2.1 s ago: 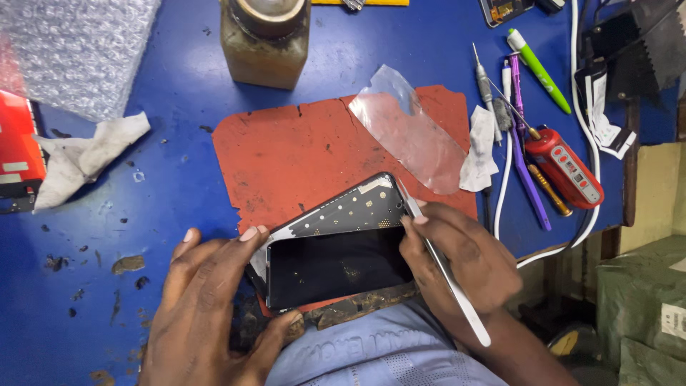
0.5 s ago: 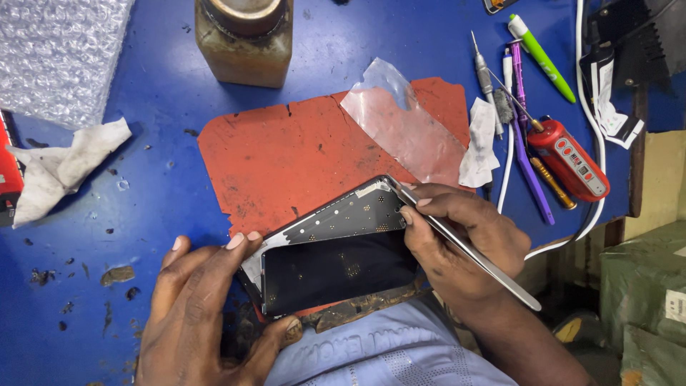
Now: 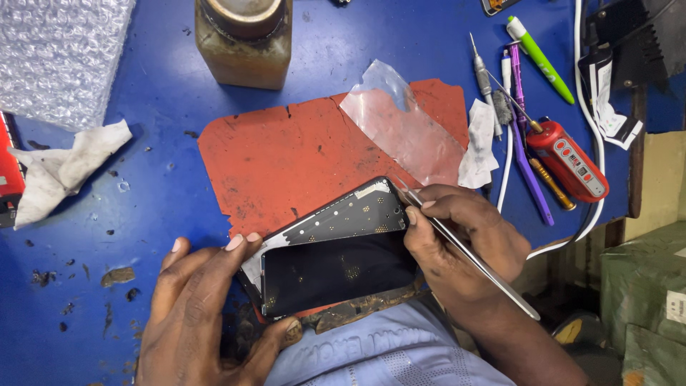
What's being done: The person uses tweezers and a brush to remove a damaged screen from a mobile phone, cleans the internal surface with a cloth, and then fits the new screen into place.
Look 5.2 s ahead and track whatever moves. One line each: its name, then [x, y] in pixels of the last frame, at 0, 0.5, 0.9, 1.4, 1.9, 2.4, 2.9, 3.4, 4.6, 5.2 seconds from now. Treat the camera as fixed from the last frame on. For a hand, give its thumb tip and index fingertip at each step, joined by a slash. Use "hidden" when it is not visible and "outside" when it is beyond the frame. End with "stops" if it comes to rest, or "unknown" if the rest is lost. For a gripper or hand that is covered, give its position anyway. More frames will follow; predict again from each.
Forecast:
metal tweezers: [465, 250] [468, 256] [468, 258] [460, 252] [461, 245] [462, 249] [461, 249] [465, 254] [536, 218] [444, 297]
black phone screen panel: [339, 272] [339, 272] [339, 272] [339, 272] [339, 272] [339, 272] [339, 272] [339, 272] [333, 285] [313, 290]
opened phone body: [325, 236] [326, 237] [326, 237] [324, 236] [324, 237] [325, 236] [325, 237] [328, 237] [314, 260] [304, 271]
left hand: [296, 326]/[233, 240] [295, 327]/[231, 240] [295, 328]/[233, 241] [296, 327]/[234, 243] [295, 326]/[235, 240] [295, 324]/[233, 243] [294, 328]/[235, 243] [295, 323]/[236, 241] [285, 330]/[208, 254] [280, 330]/[191, 253]
right hand: [408, 214]/[436, 205] [410, 216]/[436, 209] [410, 217]/[436, 210] [407, 213]/[428, 207] [408, 213]/[428, 205] [408, 212]/[425, 205] [406, 213]/[427, 207] [411, 213]/[433, 205] [457, 192]/[461, 167] [380, 276]/[399, 256]

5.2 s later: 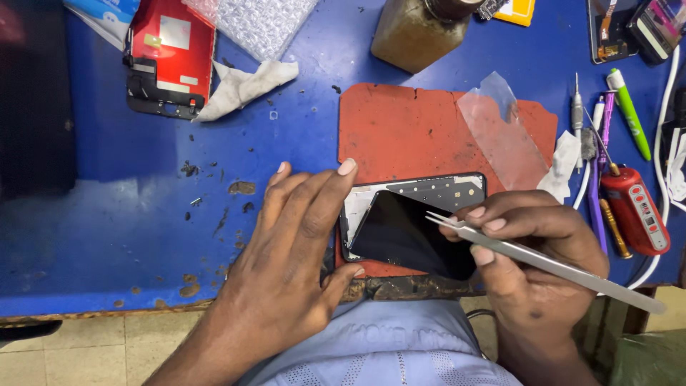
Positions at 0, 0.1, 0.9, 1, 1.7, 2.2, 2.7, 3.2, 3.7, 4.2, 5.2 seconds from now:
metal tweezers: [543, 263] [542, 259] [621, 286] [581, 276] [481, 224] [482, 221] [481, 219] [489, 208] [554, 245] [435, 259] [431, 256]
black phone screen panel: [418, 235] [418, 235] [434, 223] [434, 223] [438, 226] [441, 225] [441, 224] [451, 214] [451, 206] stops
opened phone body: [414, 216] [411, 214] [417, 217] [415, 217] [413, 229] [417, 232] [415, 230] [412, 225] [408, 220] stops
left hand: [358, 275]/[344, 165] [359, 275]/[346, 165] [390, 273]/[381, 170] [396, 271]/[379, 170] [358, 243]/[375, 171] [351, 231]/[389, 187] [348, 219]/[389, 175] [354, 271]/[339, 182] [357, 273]/[332, 175] [357, 274]/[333, 171] [356, 276]/[329, 171]
right hand: [480, 236]/[501, 223] [478, 239]/[514, 226] [555, 283]/[575, 279] [533, 270]/[555, 268] [442, 269]/[434, 196] [448, 267]/[441, 200] [447, 269]/[435, 193] [457, 265]/[449, 181] [527, 237]/[511, 236] [388, 231]/[396, 223] [384, 228]/[396, 217]

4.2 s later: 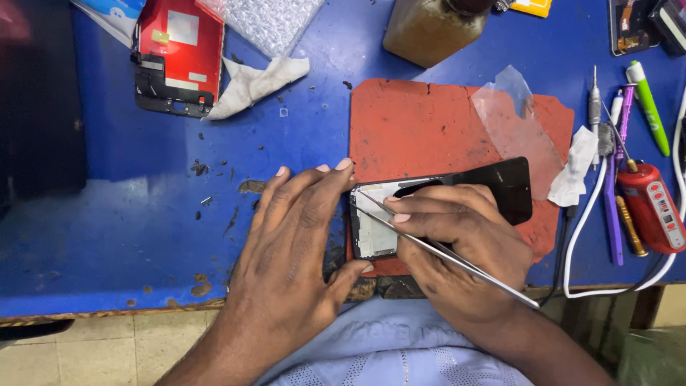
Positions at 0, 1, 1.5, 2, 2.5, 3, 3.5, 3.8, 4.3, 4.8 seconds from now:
metal tweezers: [445, 253] [440, 250] [441, 244] [447, 238] [448, 242] [448, 251] [450, 283] [450, 274] [455, 298] [453, 292]
right hand: [397, 225]/[405, 216] [393, 222]/[406, 210] [384, 225]/[399, 214] [388, 219]/[403, 211] [388, 227]/[399, 217] [391, 235]/[401, 224] [385, 264]/[400, 254] [389, 259]/[401, 247] [387, 276]/[401, 269] [386, 285]/[400, 275]

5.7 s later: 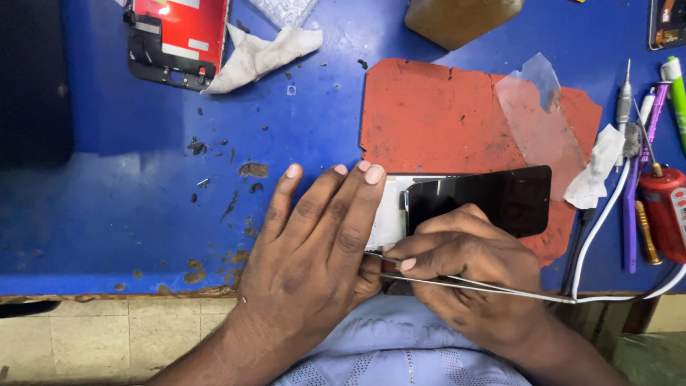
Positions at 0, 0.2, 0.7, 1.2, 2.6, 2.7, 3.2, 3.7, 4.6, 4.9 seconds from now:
metal tweezers: [471, 285] [470, 286] [471, 291] [471, 284] [474, 253] [474, 254] [469, 256] [468, 257] [476, 241] [477, 239]
left hand: [380, 254]/[369, 172] [375, 248]/[364, 169] [374, 248]/[365, 168] [371, 248]/[362, 166] [380, 257]/[357, 156] [379, 258]/[357, 158] [376, 263]/[351, 153] stops
right hand: [400, 276]/[417, 265] [397, 270]/[413, 258] [393, 275]/[414, 261] [398, 268]/[415, 256] [406, 248]/[421, 239] [403, 249]/[421, 240] [401, 255]/[415, 240] [400, 253]/[414, 241] [404, 236]/[420, 219] [407, 233]/[424, 219]

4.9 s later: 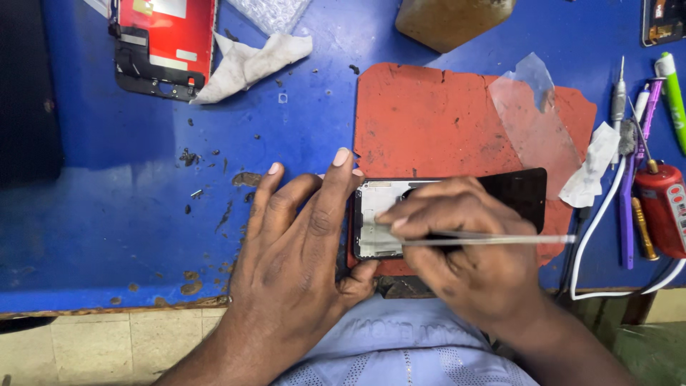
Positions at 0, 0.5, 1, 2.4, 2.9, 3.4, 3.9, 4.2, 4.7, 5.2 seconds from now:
metal tweezers: [466, 239] [472, 209] [480, 204] [471, 224] [476, 214] [479, 227] [463, 249] [461, 253] [442, 262] [436, 263]
right hand: [398, 235]/[414, 221] [403, 207]/[412, 195] [421, 196]/[431, 187] [408, 214]/[418, 203] [415, 203]/[425, 189] [418, 208]/[434, 198] [402, 211]/[430, 215] [403, 214]/[430, 211] [397, 211]/[423, 222] [388, 222]/[415, 224]

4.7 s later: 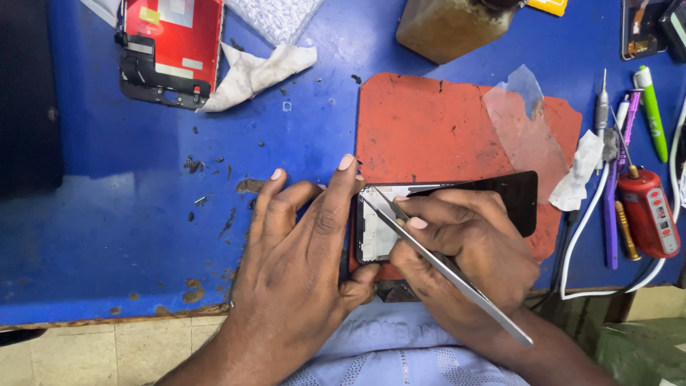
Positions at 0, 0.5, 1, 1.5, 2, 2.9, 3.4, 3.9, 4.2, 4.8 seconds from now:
metal tweezers: [445, 267] [440, 268] [439, 270] [641, 307] [619, 310] [627, 298] [615, 292] stops
opened phone body: [427, 221] [427, 222] [428, 221] [445, 226] stops
left hand: [375, 273]/[341, 161] [373, 273]/[344, 162] [375, 273]/[345, 161] [383, 220]/[367, 190] [376, 192]/[366, 182] [396, 194]/[389, 195] [388, 196]/[384, 191] [343, 183]/[351, 160] [378, 203]/[371, 206] [384, 202]/[383, 208]
right hand: [399, 217]/[427, 228] [391, 228]/[418, 230] [391, 235]/[411, 227] [575, 256]/[632, 264] [578, 270]/[623, 282] [597, 255]/[625, 265] [585, 251]/[618, 262] [583, 241]/[609, 257] [583, 244]/[612, 259] [579, 253]/[615, 260]

